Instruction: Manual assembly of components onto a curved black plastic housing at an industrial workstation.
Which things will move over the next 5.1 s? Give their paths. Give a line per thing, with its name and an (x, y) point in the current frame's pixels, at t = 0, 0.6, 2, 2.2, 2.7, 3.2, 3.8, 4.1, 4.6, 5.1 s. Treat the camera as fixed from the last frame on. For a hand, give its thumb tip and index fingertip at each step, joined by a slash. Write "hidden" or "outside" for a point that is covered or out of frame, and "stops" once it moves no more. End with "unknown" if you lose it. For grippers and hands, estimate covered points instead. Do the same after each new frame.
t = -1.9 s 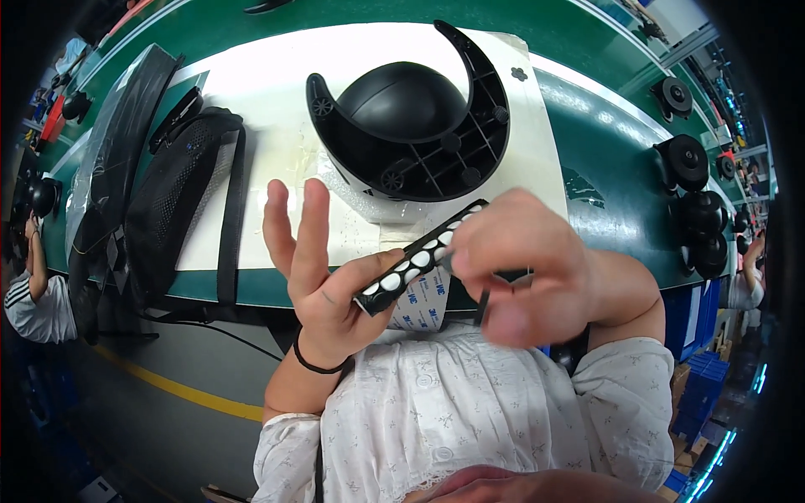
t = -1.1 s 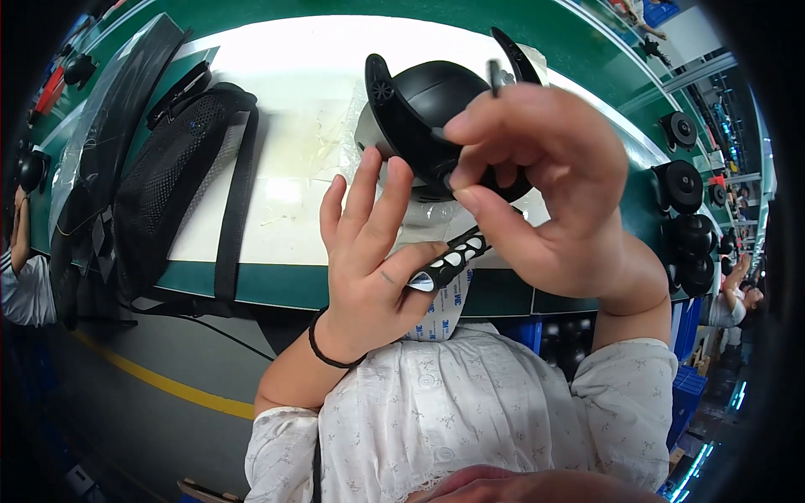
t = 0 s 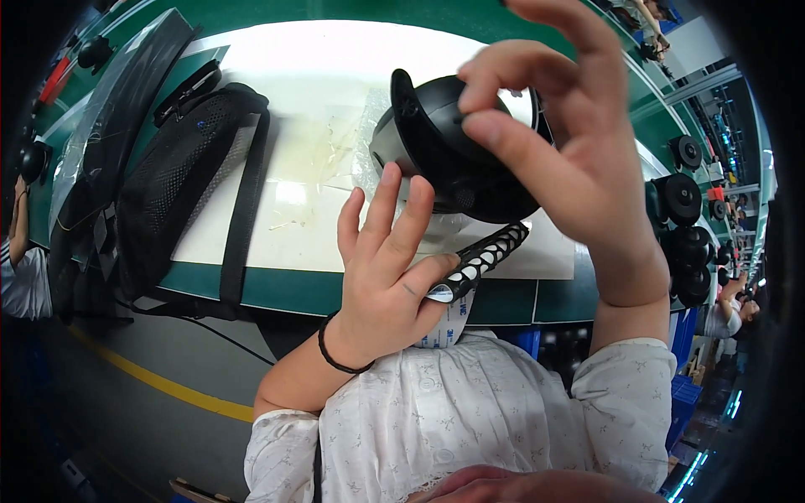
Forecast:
black housing with crescent base: (450, 145) (423, 134) (613, 112) (587, 85) (620, 55) (671, 112) stops
black housing with crescent base: (677, 200) (677, 200) (677, 200) (677, 200) (677, 200) (677, 200) (647, 173) (566, 141) (473, 147) (473, 147)
rolled sheet of black adhesive pads: (475, 267) (472, 274) (461, 268) (457, 269) (448, 263) (435, 258) (430, 258) (453, 292) (446, 268) (472, 284)
left hand: (445, 271)/(447, 261) (447, 275)/(452, 262) (433, 277)/(434, 264) (434, 279)/(426, 266) (428, 276)/(420, 262) (425, 268)/(411, 254) (422, 269)/(408, 253) (433, 299)/(430, 280) (435, 284)/(421, 254) (454, 307)/(442, 279)
right hand: (499, 129)/outside (464, 130)/(425, 58) (539, 64)/(501, 82) (587, 53)/(560, 55) (569, 71)/(570, 71) (659, 231)/(661, 224) (659, 167)/(659, 166) (639, 81)/(603, 84) (573, 91)/(561, 74) (525, 292)/(539, 257)

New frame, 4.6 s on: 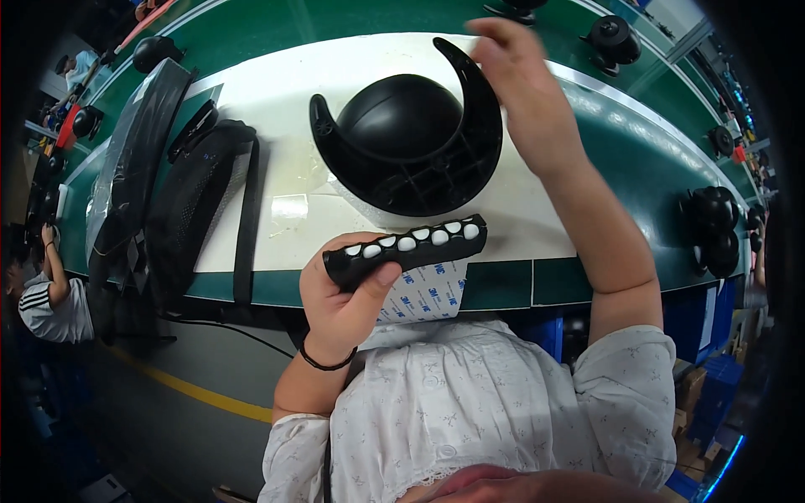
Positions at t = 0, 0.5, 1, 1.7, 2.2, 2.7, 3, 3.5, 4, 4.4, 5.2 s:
rolled sheet of black adhesive pads: (409, 253) (426, 263) (417, 270) (426, 256) (434, 247) (434, 248) (434, 247) (432, 245) (431, 244) (425, 260) (415, 304)
left hand: (399, 269)/(384, 243) (419, 288)/(402, 263) (410, 277)/(401, 259) (419, 280)/(405, 265) (412, 251)/(414, 235) (420, 238)/(412, 229) (419, 237)/(413, 229) (430, 237)/(411, 230) (429, 236)/(408, 233) (412, 253)/(414, 240) (402, 266)/(399, 268)
right hand: (488, 56)/(479, 45) (482, 265)/(485, 227) (476, 274)/(494, 270) (470, 285)/(483, 314) (471, 186)/(453, 165) (486, 209)/(489, 107) (496, 206)/(501, 147) (511, 151)/(515, 137) (504, 170)/(508, 146) (450, 265)/(439, 251) (421, 288)/(387, 288)

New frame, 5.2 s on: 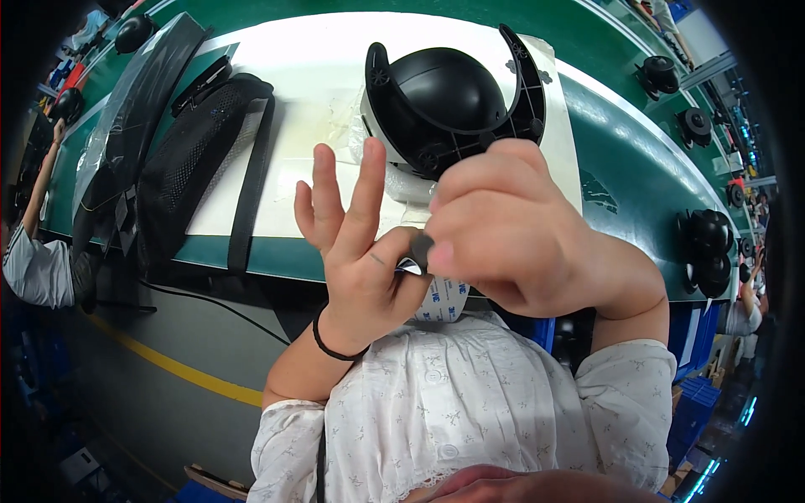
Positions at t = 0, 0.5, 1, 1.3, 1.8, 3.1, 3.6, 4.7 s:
black housing with crescent base: (448, 107) (448, 107) (448, 107) (448, 107) (448, 107) (448, 107) (448, 107) (421, 115)
rolled sheet of black adhesive pads: (430, 283) (414, 272) (414, 229) (426, 244) (430, 255) (407, 262) (405, 240) (440, 235)
small round black pad: (421, 249) (459, 305) (553, 226) (583, 156) (584, 146) (621, 238) (574, 324) hidden
small round black pad: hidden (410, 228) (456, 176) (484, 146) (467, 181) (455, 194) (471, 244) hidden
left hand: (421, 242)/(417, 245) (418, 232)/(398, 254) (418, 234)/(392, 242) (430, 258)/(400, 244) (424, 270)/(410, 242) (409, 267)/(411, 244) (410, 254)/(394, 231) (424, 227)/(437, 206)
right hand: (448, 265)/(432, 256) (442, 312)/(430, 293) (460, 247)/(502, 228) (487, 238)/(566, 154) (480, 243)/(574, 140) (471, 262)/(478, 192) (490, 217)/(555, 124) (459, 71)/outside

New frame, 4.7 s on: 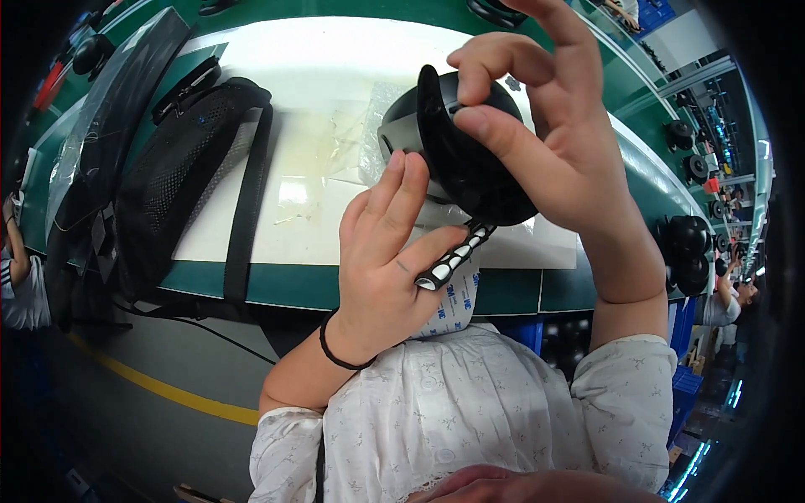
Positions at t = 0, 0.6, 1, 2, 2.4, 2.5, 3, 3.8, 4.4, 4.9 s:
black housing with crescent base: (455, 145) (462, 142) (466, 141) (460, 137) outside outside (662, 100) stops
black housing with crescent base: hidden hidden outside outside outside outside outside (508, 139) (474, 131) (474, 131)
rolled sheet of black adhesive pads: (454, 260) (444, 262) (436, 263) (418, 273) (290, 258) (279, 250) (275, 247) (458, 266) (474, 272) (464, 263)
small round black pad: hidden (450, 46) (562, 102) hidden hidden hidden hidden hidden hidden hidden
right hand: (510, 107)/outside (487, 141)/(468, 42) (569, 107)/(558, 104) (540, 55)/(508, 65) outside (400, 6)/(411, 9) (301, 0)/outside (525, 96)/(494, 100) (527, 265)/(533, 226) (531, 263)/(570, 220)

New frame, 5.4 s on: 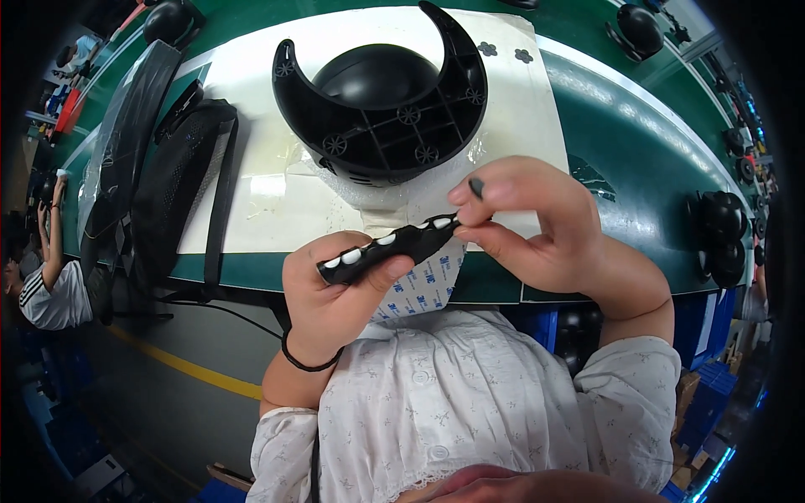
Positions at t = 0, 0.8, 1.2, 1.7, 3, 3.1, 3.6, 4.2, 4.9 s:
rolled sheet of black adhesive pads: (395, 250) (415, 231) (402, 227) (407, 220) (404, 221) (401, 223) (400, 223) (402, 271) (405, 253)
left hand: (406, 260)/(383, 255) (402, 238)/(385, 220) (410, 214)/(400, 195) (410, 206)/(401, 188) (411, 207)/(387, 201) (411, 208)/(386, 201) (405, 207)/(385, 202) (407, 283)/(378, 257) (402, 268)/(377, 248)
right hand: (470, 233)/(478, 187) (460, 124)/outside (461, 142)/(403, 69) (463, 168)/(462, 40) (496, 138)/(492, 124) (499, 127)/(493, 117) (500, 125)/(491, 111) (467, 273)/(470, 226) (473, 248)/(461, 206)

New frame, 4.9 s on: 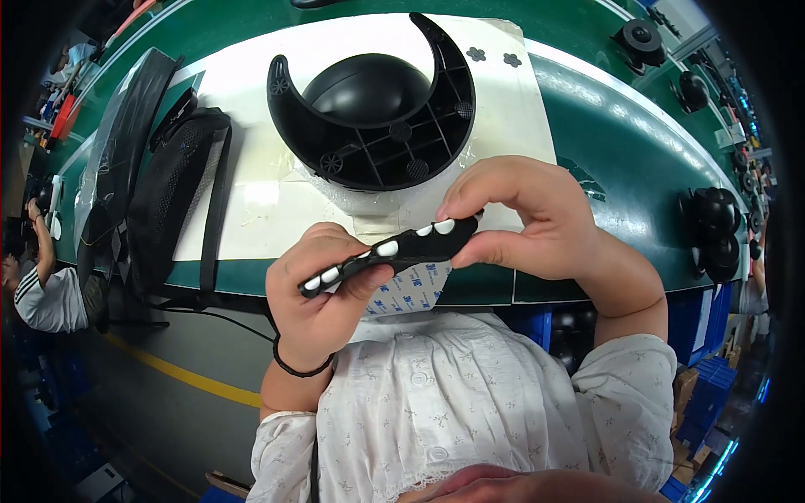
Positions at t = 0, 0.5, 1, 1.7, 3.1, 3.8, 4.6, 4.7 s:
black housing with crescent base: (371, 118) (371, 118) (371, 118) (371, 118) (352, 129) (379, 121) (388, 100) (397, 27)
rolled sheet of black adhesive pads: (395, 255) (391, 252) (392, 261) (418, 255) (395, 236) (383, 241) (394, 233) (393, 233)
left hand: (393, 271)/(369, 251) (391, 264)/(369, 248) (400, 265)/(385, 247) (414, 266)/(404, 253) (389, 220)/(383, 209) (388, 224)/(378, 213) (376, 237)/(369, 222) (373, 241)/(369, 223)
right hand: (462, 249)/(449, 208) (469, 237)/(462, 212) (451, 246)/(453, 217) (447, 342)/(416, 341) (316, 71)/outside (462, 31)/(456, 34) outside/(417, 10) outside

